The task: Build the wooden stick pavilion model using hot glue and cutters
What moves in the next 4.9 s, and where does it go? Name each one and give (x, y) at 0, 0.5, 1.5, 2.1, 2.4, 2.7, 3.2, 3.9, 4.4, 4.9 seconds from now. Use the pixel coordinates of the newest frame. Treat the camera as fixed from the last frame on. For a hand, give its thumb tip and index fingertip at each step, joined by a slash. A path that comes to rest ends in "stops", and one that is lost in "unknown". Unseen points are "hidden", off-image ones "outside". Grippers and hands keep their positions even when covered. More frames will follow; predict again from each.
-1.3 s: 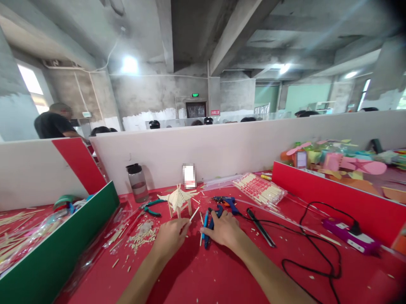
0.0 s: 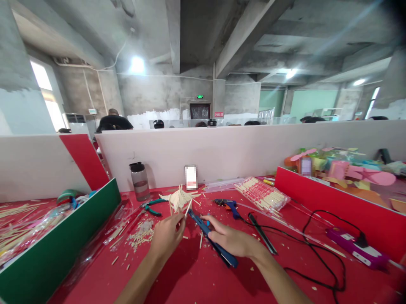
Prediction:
dark blue cutters: (212, 238) (204, 238) (205, 228) (203, 232) (200, 244) (200, 246) (201, 242) (200, 234) (200, 232) (201, 230)
short wooden stick: (188, 209) (186, 210) (188, 212) (191, 223) (186, 238) (184, 241) (185, 236) (184, 229) (185, 227) (186, 223)
left hand: (182, 219)/(185, 223) (181, 220)/(184, 223) (185, 222)/(177, 232) (184, 233)/(192, 214) (182, 257)/(196, 228) (183, 257)/(195, 236) (187, 253)/(193, 227) (190, 242)/(190, 225) (190, 237)/(189, 221) (186, 234)/(191, 218)
right hand: (209, 235)/(200, 222) (200, 231)/(194, 221) (205, 229)/(195, 218) (209, 238)/(197, 228) (211, 252)/(197, 244) (211, 253)/(197, 244) (212, 249)/(197, 236) (209, 241)/(196, 230) (208, 239)/(196, 226) (209, 238)/(195, 223)

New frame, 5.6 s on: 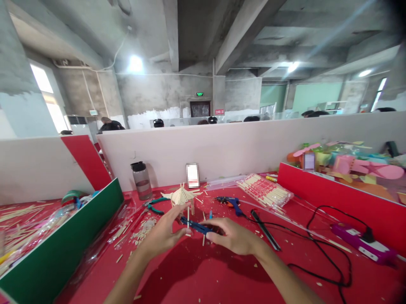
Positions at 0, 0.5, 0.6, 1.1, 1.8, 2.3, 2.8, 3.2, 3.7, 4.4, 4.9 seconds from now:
dark blue cutters: (202, 228) (201, 227) (200, 226) (201, 228) (210, 244) (212, 248) stops
short wooden stick: (188, 218) (187, 215) (186, 214) (187, 216) (183, 216) (192, 224) (194, 229) (195, 229) stops
pair of translucent glue sticks: hidden hidden hidden hidden hidden (216, 183) (217, 180) (218, 180) (217, 180) (218, 173) (224, 166)
left hand: (190, 228)/(191, 204) (187, 225)/(189, 202) (187, 224)/(189, 201) (188, 226)/(190, 203) (184, 225)/(184, 203) (191, 236)/(194, 210) (193, 242)/(197, 216) stops
right hand: (207, 236)/(198, 228) (204, 232)/(193, 229) (204, 231)/(192, 228) (204, 231)/(198, 234) (209, 255)/(205, 235) (220, 190)/(219, 190) (216, 183)/(216, 180) (217, 186)/(217, 183) (215, 185)/(214, 182) (218, 178)/(216, 175) (218, 166)/(219, 164)

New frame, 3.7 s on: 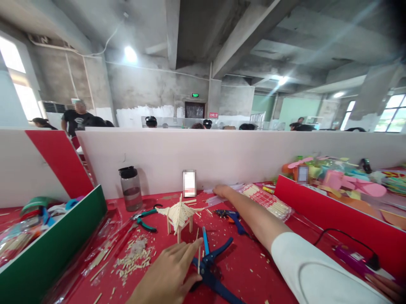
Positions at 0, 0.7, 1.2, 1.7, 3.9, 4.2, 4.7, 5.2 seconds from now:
short wooden stick: (199, 259) (199, 259) (199, 260) (200, 260) (201, 263) (202, 254) (199, 249) (206, 235)
pair of translucent glue sticks: (216, 190) (217, 182) (223, 175) (223, 170) hidden hidden hidden hidden
left hand: (197, 275)/(203, 241) (196, 275)/(202, 242) (197, 274)/(203, 241) (198, 276)/(205, 243) (199, 283)/(205, 246) (203, 272)/(203, 235) (203, 262)/(200, 230) (196, 250)/(199, 241)
right hand: (212, 195)/(212, 191) (216, 188)/(215, 184) (217, 174)/(218, 172) (218, 172)/(218, 170) unknown

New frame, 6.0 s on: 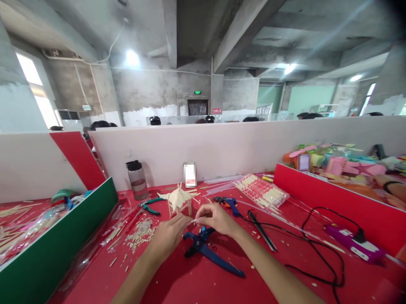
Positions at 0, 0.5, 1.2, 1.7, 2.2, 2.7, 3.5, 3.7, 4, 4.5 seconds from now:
dark blue cutters: (206, 249) (206, 249) (206, 249) (206, 249) (206, 249) (206, 249) (204, 246) (211, 238) (219, 233) (208, 237)
short wooden stick: (195, 220) (194, 217) (194, 221) (195, 219) (194, 220) (195, 220) (190, 217) (190, 214) (191, 209) (189, 208)
left hand: (185, 224)/(192, 224) (185, 222)/(189, 221) (185, 224)/(187, 227) (185, 223)/(187, 226) (185, 224)/(187, 226) (185, 224)/(189, 227) (182, 223)/(185, 226) (181, 221)/(184, 222) (184, 219)/(187, 221) (184, 219)/(184, 224)
right hand: (194, 222)/(197, 221) (198, 216)/(197, 217) (197, 219)/(198, 222) (204, 213)/(202, 216) (216, 185)/(217, 183) (213, 189)/(214, 186) (202, 266)/(199, 229) (214, 250)/(210, 229) (213, 226)/(212, 237) (202, 226)/(202, 239)

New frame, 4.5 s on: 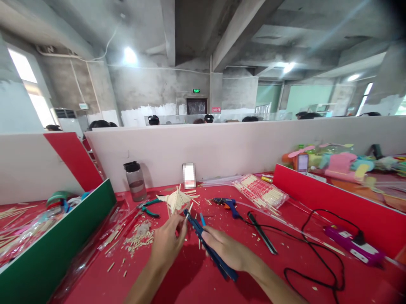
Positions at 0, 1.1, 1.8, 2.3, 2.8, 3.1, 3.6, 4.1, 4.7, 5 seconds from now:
dark blue cutters: (209, 243) (203, 236) (202, 234) (201, 234) (200, 234) stops
short wooden stick: (189, 212) (187, 225) (186, 223) stops
left hand: (184, 223)/(184, 228) (189, 237)/(191, 210) (191, 234)/(190, 206) (189, 235)/(190, 207) (189, 235)/(189, 207) (189, 234)/(189, 207) stops
right hand: (202, 231)/(202, 244) (213, 242)/(204, 239) (211, 235)/(209, 245) (209, 237)/(202, 240) unknown

